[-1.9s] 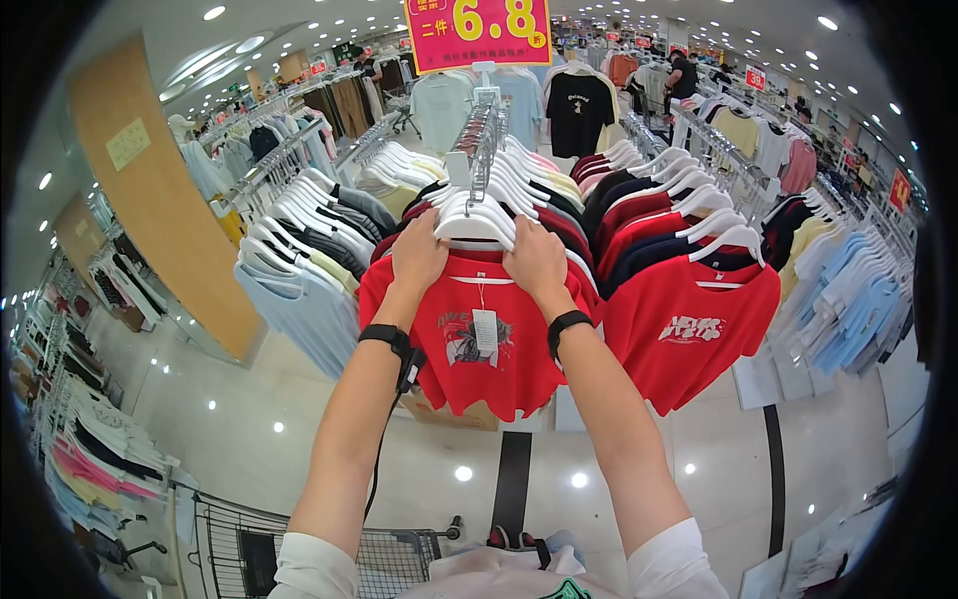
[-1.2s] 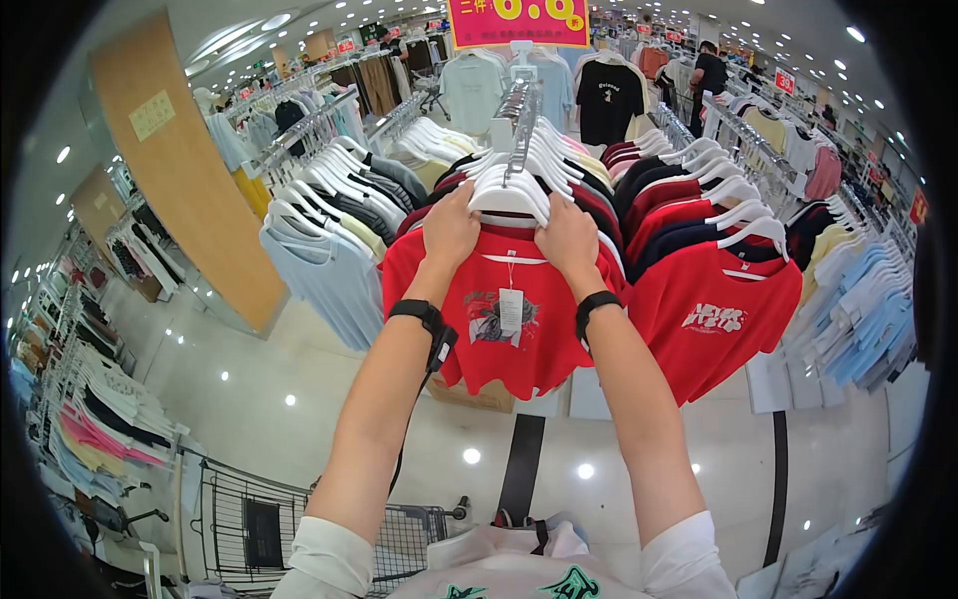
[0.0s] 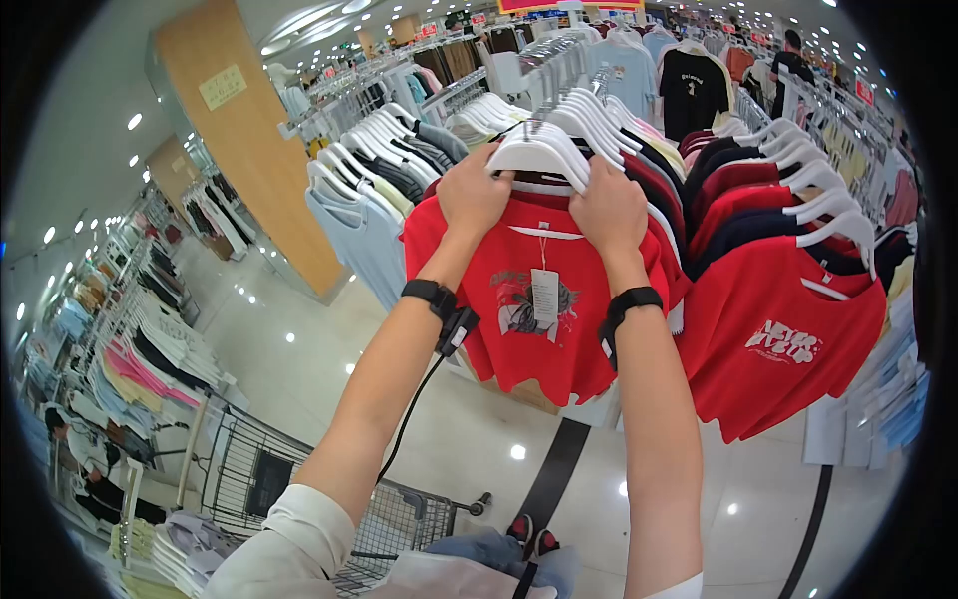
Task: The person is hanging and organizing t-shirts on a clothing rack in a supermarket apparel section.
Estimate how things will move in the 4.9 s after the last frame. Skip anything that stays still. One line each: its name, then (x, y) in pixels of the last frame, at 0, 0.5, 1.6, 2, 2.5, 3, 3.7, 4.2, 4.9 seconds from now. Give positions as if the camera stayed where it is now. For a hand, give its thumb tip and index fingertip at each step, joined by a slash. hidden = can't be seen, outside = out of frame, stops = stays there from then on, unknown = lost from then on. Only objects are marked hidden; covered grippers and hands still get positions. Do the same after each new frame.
left hand: (505, 163)/(492, 144) (500, 157)/(483, 150) (490, 171)/(485, 173) (506, 165)/(496, 161) (509, 165)/(497, 151) (509, 166)/(497, 153) (504, 167)/(490, 156) (507, 165)/(493, 159) (510, 171)/(498, 152)

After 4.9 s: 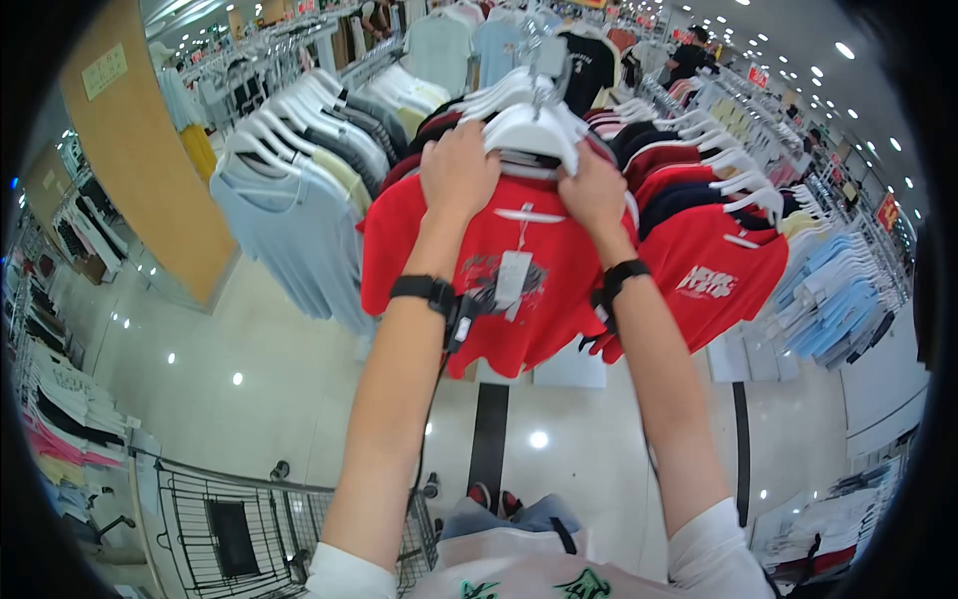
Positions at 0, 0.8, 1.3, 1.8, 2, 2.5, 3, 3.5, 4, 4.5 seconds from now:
red graphic t-shirt on white hanger: (506, 270) (505, 277) (489, 277) (492, 277) (493, 271) (496, 268) (497, 264) (492, 254) (502, 258) (507, 254)

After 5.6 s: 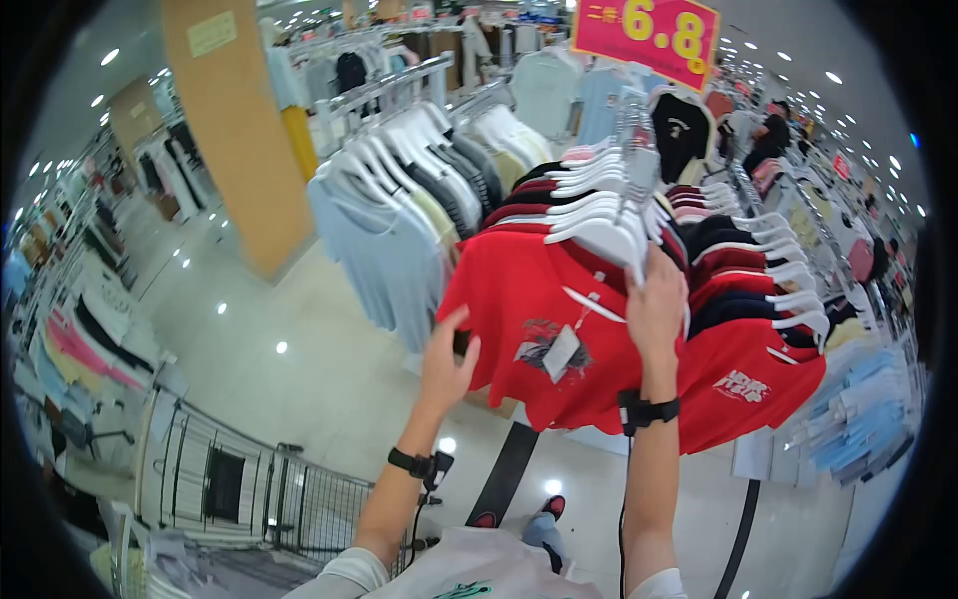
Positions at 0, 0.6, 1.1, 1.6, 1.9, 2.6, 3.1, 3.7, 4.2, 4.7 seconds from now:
red graphic t-shirt on white hanger: (557, 329) (563, 340) (534, 321) (547, 319) (532, 318) (533, 322) (511, 328) (516, 333) (529, 341) (543, 353)
metal wire shopping cart: (277, 494) (268, 500) (275, 501) (274, 496) (276, 498) (288, 497) (289, 502) (310, 506) (327, 498) (330, 495)
left hand: (479, 342)/(467, 315) (384, 475)/(379, 476) (401, 483)/(395, 481) (380, 470)/(375, 472) (378, 469)/(373, 476) (411, 472)/(405, 478) (429, 495)/(424, 497) (458, 497)/(454, 500) (480, 499)/(473, 500) (488, 492)/(476, 493)
right hand: (631, 267)/(654, 242) (646, 271)/(657, 246) (634, 285)/(647, 244) (644, 298)/(648, 257) (640, 303)/(645, 257) (630, 260)/(647, 241) (630, 259)/(645, 237) (622, 259)/(641, 234) (612, 276)/(636, 237) (618, 279)/(644, 243)

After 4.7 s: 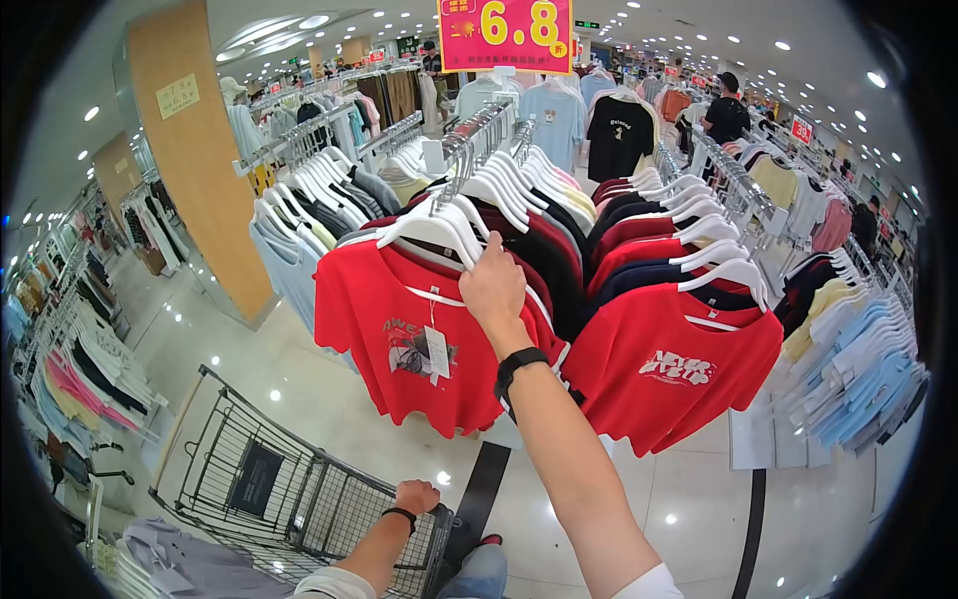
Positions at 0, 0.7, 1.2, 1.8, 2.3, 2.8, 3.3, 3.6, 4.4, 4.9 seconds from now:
red graphic t-shirt on white hanger: (418, 332) (404, 327) (404, 327) (397, 332) (417, 335) (413, 332) (420, 315) (412, 323) (405, 308) (395, 307)
metal wire shopping cart: (304, 499) (298, 501) (298, 503) (293, 506) (300, 504) (298, 500) (314, 494) (307, 499) (299, 493) (282, 478)
left hand: (434, 484)/(425, 487) (432, 485)/(424, 489) (433, 484)/(425, 489) (434, 484)/(425, 488) (432, 484)/(425, 489) (433, 484)/(424, 489) (434, 485)/(425, 491) (432, 486)/(421, 489) (430, 483)/(422, 486) (415, 468)/(409, 475)

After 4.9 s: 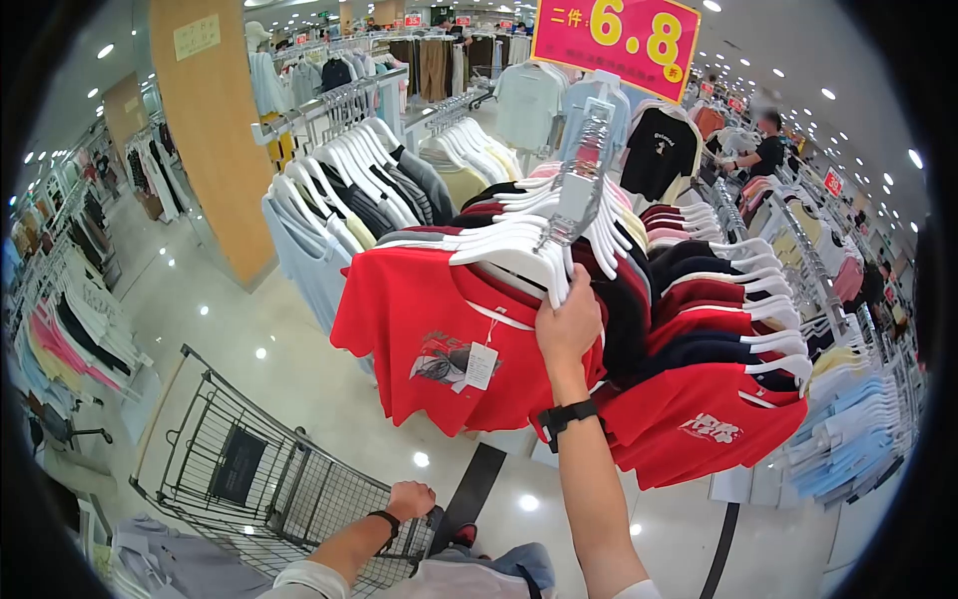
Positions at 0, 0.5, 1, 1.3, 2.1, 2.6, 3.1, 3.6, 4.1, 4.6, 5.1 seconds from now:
red graphic t-shirt on white hanger: (454, 341) (486, 347) (477, 358) (479, 353) (477, 347) (474, 341) (474, 342) (477, 343) (476, 344) (482, 349) (524, 374)
left hand: (432, 487)/(423, 491) (427, 479)/(418, 479) (423, 480)/(415, 478) (423, 476)/(415, 477) (422, 468)/(413, 470) (422, 465)/(413, 470) (422, 465)/(414, 469) (422, 465)/(413, 468) (430, 472)/(419, 470) (464, 201)/(467, 219) (493, 241)/(487, 254)
right hand: (557, 289)/(582, 258) (560, 294)/(589, 262) (563, 293)/(590, 263) (565, 296)/(588, 265) (561, 293)/(586, 268) (556, 287)/(582, 262) (557, 289)/(584, 262) (556, 289)/(583, 262) (558, 286)/(584, 259) (560, 290)/(584, 262) (588, 298)/(605, 272)

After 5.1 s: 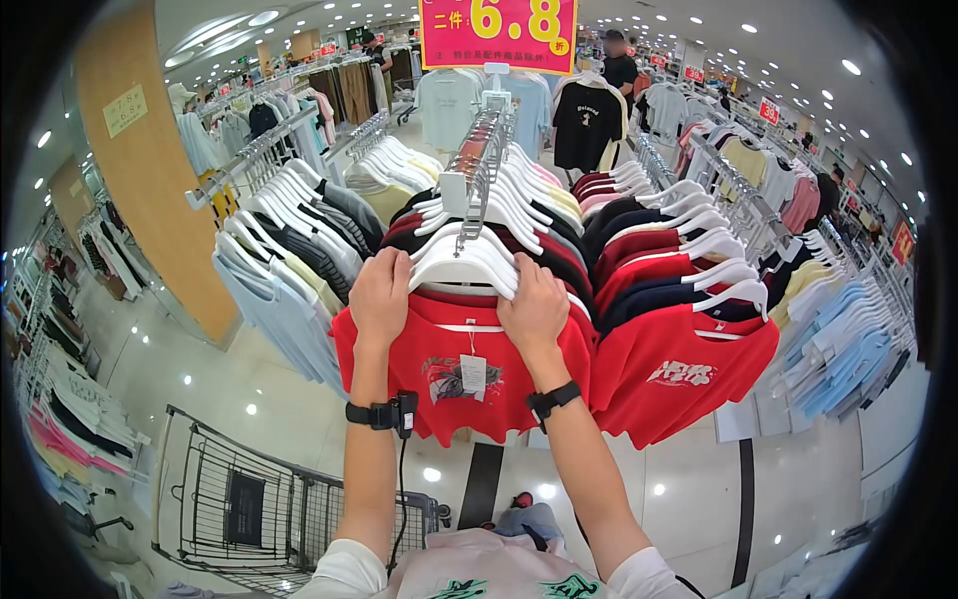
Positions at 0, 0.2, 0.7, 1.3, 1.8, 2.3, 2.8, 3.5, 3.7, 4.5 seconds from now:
red graphic t-shirt on white hanger: (464, 367) (462, 370) (463, 372) (462, 379) (462, 378) (461, 379) (453, 389) (469, 380) (469, 389) (476, 442)
left hand: (404, 252)/(405, 265) (401, 256)/(403, 266) (401, 260)/(402, 266) (400, 262)/(403, 269) (399, 264)/(401, 271) (396, 267)/(401, 273) (399, 269)/(399, 273) (404, 279)/(402, 274) (398, 314)/(389, 295) (411, 425)/(402, 416)
right hand: (511, 283)/(519, 254) (509, 286)/(518, 257) (502, 285)/(517, 254) (503, 289)/(519, 258) (505, 290)/(519, 258) (503, 292)/(517, 259) (508, 292)/(519, 260) (502, 298)/(521, 262) (520, 311)/(528, 276) (547, 416)/(550, 403)

